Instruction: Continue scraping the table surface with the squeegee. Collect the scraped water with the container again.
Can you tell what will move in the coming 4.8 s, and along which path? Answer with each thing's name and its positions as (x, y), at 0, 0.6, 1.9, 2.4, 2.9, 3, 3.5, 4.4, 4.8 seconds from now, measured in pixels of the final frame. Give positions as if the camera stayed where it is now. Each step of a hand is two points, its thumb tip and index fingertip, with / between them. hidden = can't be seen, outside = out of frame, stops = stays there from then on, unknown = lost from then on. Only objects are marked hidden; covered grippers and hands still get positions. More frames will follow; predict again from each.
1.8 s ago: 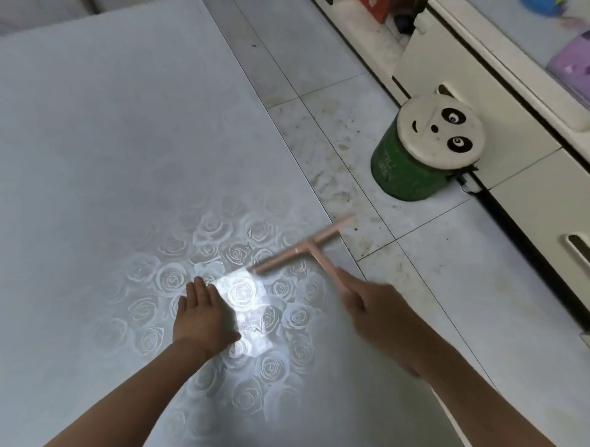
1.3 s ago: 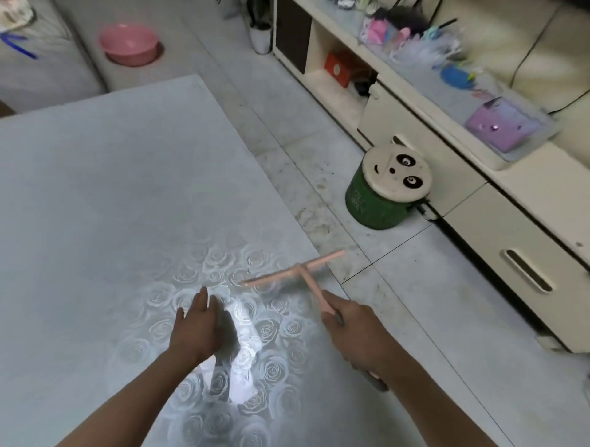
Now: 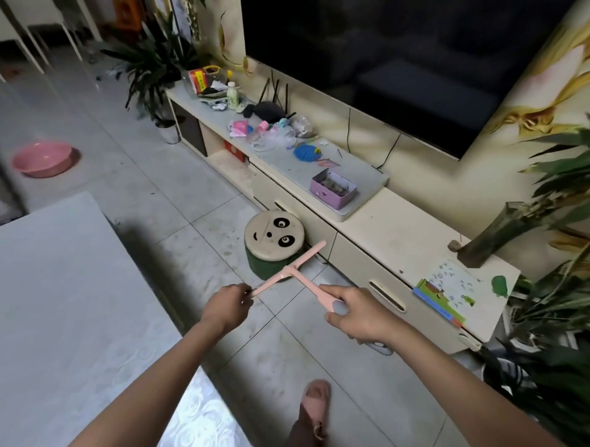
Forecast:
pink squeegee: (301, 277) (352, 192) (363, 158) (318, 143) (198, 181) (175, 191) (61, 252) (62, 326) (92, 355)
purple rectangular container: (333, 188) (333, 188) (328, 188) (287, 197) (196, 262) (181, 278) (125, 347) (168, 340) (183, 343)
left hand: (251, 293)/(252, 285) (294, 215)/(282, 202) (328, 186)/(322, 188) (288, 203)/(281, 204) (203, 274)/(195, 274) (187, 292)/(178, 292) (145, 347)/(130, 361) (177, 323)/(187, 348) (187, 329)/(204, 347)
right hand: (328, 307)/(316, 279) (374, 206)/(367, 196) (391, 168)/(388, 161) (343, 154)/(342, 149) (231, 179)/(229, 175) (208, 189)/(205, 184) (99, 227)/(93, 224) (44, 310)/(42, 315) (63, 341)/(64, 344)

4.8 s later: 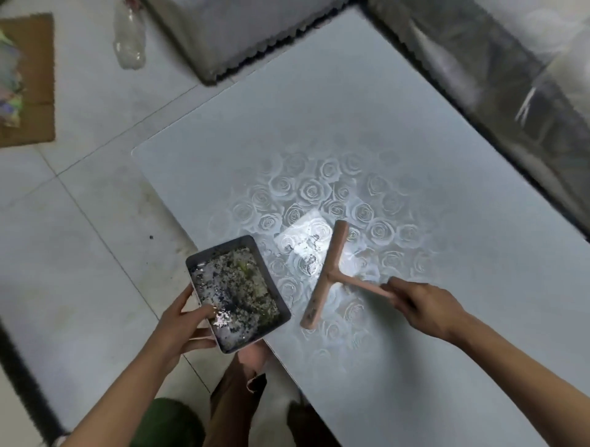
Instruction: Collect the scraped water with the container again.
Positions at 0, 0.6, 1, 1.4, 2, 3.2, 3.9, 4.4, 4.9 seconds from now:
pink squeegee: (348, 280) (313, 268) (311, 265) (265, 280) (249, 281) (241, 246) (208, 246) (211, 258) (290, 253)
purple rectangular container: (238, 293) (201, 323) (199, 320) (208, 308) (207, 309) (202, 302) (200, 296) (202, 303) (203, 304)
left hand: (215, 309)/(197, 283) (176, 348)/(153, 329) (185, 337)/(159, 320) (195, 328)/(171, 307) (193, 329)/(169, 308) (188, 322)/(164, 298) (186, 318)/(163, 295) (189, 324)/(163, 300) (190, 326)/(165, 302)
right hand: (392, 301)/(390, 297) (366, 260)/(361, 258) (364, 261)/(361, 259) (309, 273)/(305, 270) (294, 267)/(287, 263) (270, 237)/(265, 235) (242, 232)/(244, 228) (259, 259)/(258, 256) (334, 253)/(330, 257)

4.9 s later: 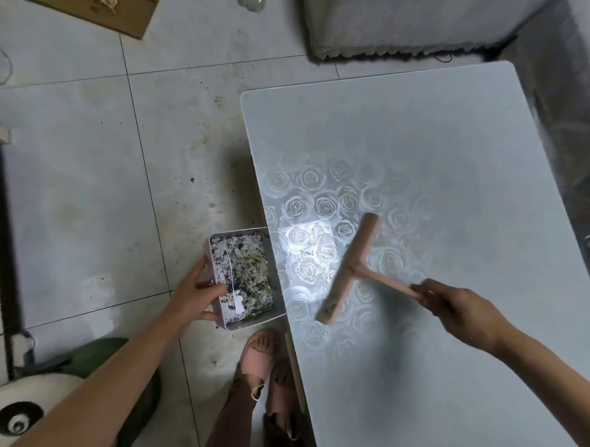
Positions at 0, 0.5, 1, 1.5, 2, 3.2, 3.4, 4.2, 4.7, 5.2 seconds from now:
pink squeegee: (370, 275) (320, 236) (279, 206) (275, 205) (414, 283) (433, 406) outside (442, 367) (420, 335) (388, 259)
purple rectangular container: (245, 277) (243, 271) (242, 258) (239, 249) (221, 267) (370, 416) (367, 404) (315, 306) (250, 253) (215, 236)
left hand: (226, 294)/(207, 256) (224, 286)/(207, 250) (222, 272)/(205, 237) (220, 263)/(201, 230) (196, 284)/(179, 250) (334, 435)/(350, 420) (332, 424)/(343, 400) (288, 313)/(287, 278) (221, 255)/(213, 225) (191, 246)/(179, 215)
right hand: (422, 298)/(417, 301) (376, 252)/(367, 248) (321, 221)/(318, 216) (317, 207)/(308, 203) (449, 341)/(443, 332) outside/(436, 417) outside (484, 419)/(474, 408) (458, 376)/(452, 376) (445, 302)/(434, 292)

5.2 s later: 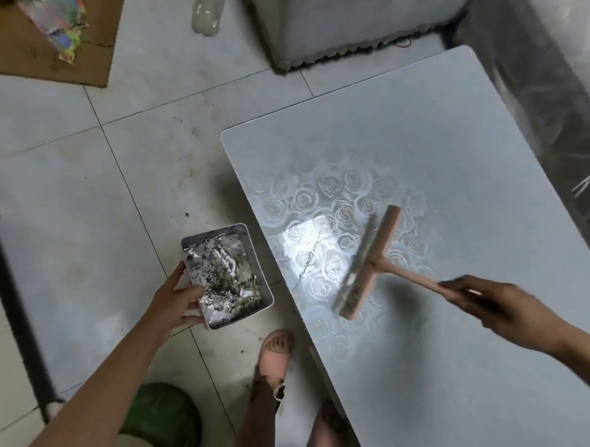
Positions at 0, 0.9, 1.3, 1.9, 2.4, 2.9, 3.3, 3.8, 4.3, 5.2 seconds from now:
pink squeegee: (394, 269) (294, 249) (317, 225) (302, 202) (281, 194) (353, 180) (291, 142) (248, 124) (254, 151) (366, 231)
purple rectangular container: (226, 276) (246, 270) (245, 264) (239, 252) (237, 249) (232, 238) (221, 211) (215, 202) (217, 205) (233, 245)
left hand: (205, 292)/(187, 263) (231, 287)/(211, 258) (228, 282)/(207, 253) (222, 269)/(202, 238) (221, 264)/(203, 234) (216, 252)/(195, 222) (203, 223)/(185, 195) (195, 213)/(179, 185) (199, 220)/(183, 191) (216, 262)/(198, 232)
right hand: (454, 302)/(442, 294) (341, 254)/(322, 243) (356, 241)/(341, 231) (345, 205)/(329, 199) (323, 196)/(303, 190) (391, 174)/(379, 176) (343, 138)/(329, 134) (297, 127)/(278, 121) (310, 161)/(289, 149) (415, 248)/(395, 235)

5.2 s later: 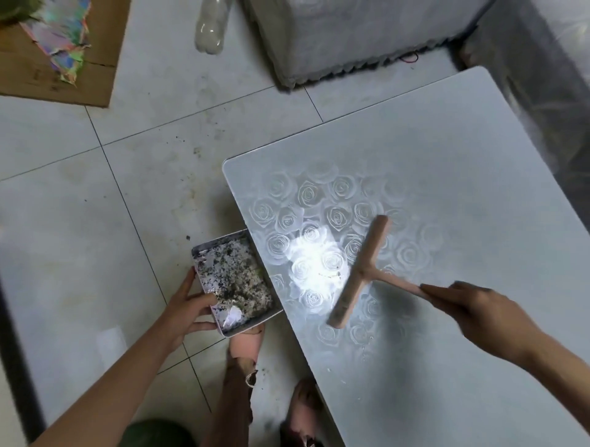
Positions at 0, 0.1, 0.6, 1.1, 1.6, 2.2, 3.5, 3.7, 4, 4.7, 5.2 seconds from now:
pink squeegee: (381, 276) (354, 267) (373, 287) (326, 306) (381, 345) (422, 389) outside outside outside (413, 421) (376, 368)
purple rectangular container: (235, 283) (235, 282) (240, 296) (253, 323) (255, 325) (261, 341) (270, 414) outside outside (292, 440) (247, 386)
left hand: (217, 303)/(198, 268) (219, 304)/(198, 268) (226, 317)/(206, 282) (239, 347)/(218, 312) (240, 349)/(220, 311) (246, 366)/(225, 322) outside/(233, 393) outside/(247, 428) outside outside (214, 425)/(201, 369)
right hand: (437, 299)/(414, 281) (391, 287)/(368, 270) (431, 330)/(409, 305) (359, 336)/(339, 310) (439, 369)/(410, 346) (484, 436)/(459, 408) outside outside outside outside/(418, 420) (413, 419)/(385, 374)

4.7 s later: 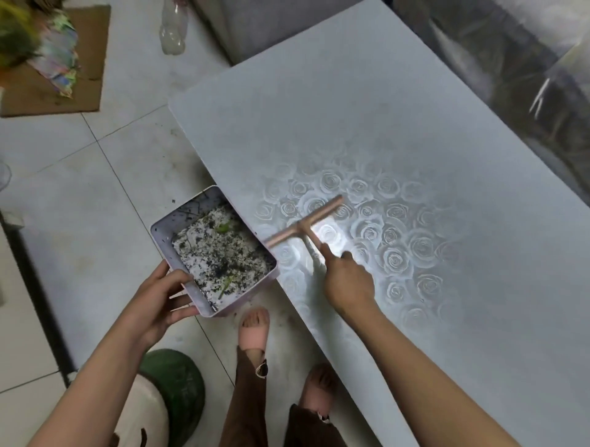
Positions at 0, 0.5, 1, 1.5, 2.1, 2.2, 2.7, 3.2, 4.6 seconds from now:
pink squeegee: (312, 236) (281, 205) (291, 205) (316, 160) (209, 162) (221, 150) (196, 137) (219, 115) (305, 201)
purple rectangular container: (214, 251) (183, 228) (171, 208) (184, 210) (197, 207) (197, 206) (193, 198) (184, 178) (151, 161)
left hand: (190, 277)/(192, 259) (156, 245)/(149, 220) (144, 221)/(138, 196) (168, 225)/(153, 206) (188, 218)/(170, 201) (187, 218)/(170, 200) (181, 210)/(163, 193) (170, 188)/(154, 173) (126, 171)/(127, 148)
right hand: (334, 265)/(319, 239) (310, 233)/(288, 208) (316, 221)/(298, 203) (355, 155)/(337, 149) (249, 151)/(225, 149) (269, 136)/(248, 133) (233, 133)/(210, 126) (248, 109)/(231, 106) (315, 248)/(318, 222)

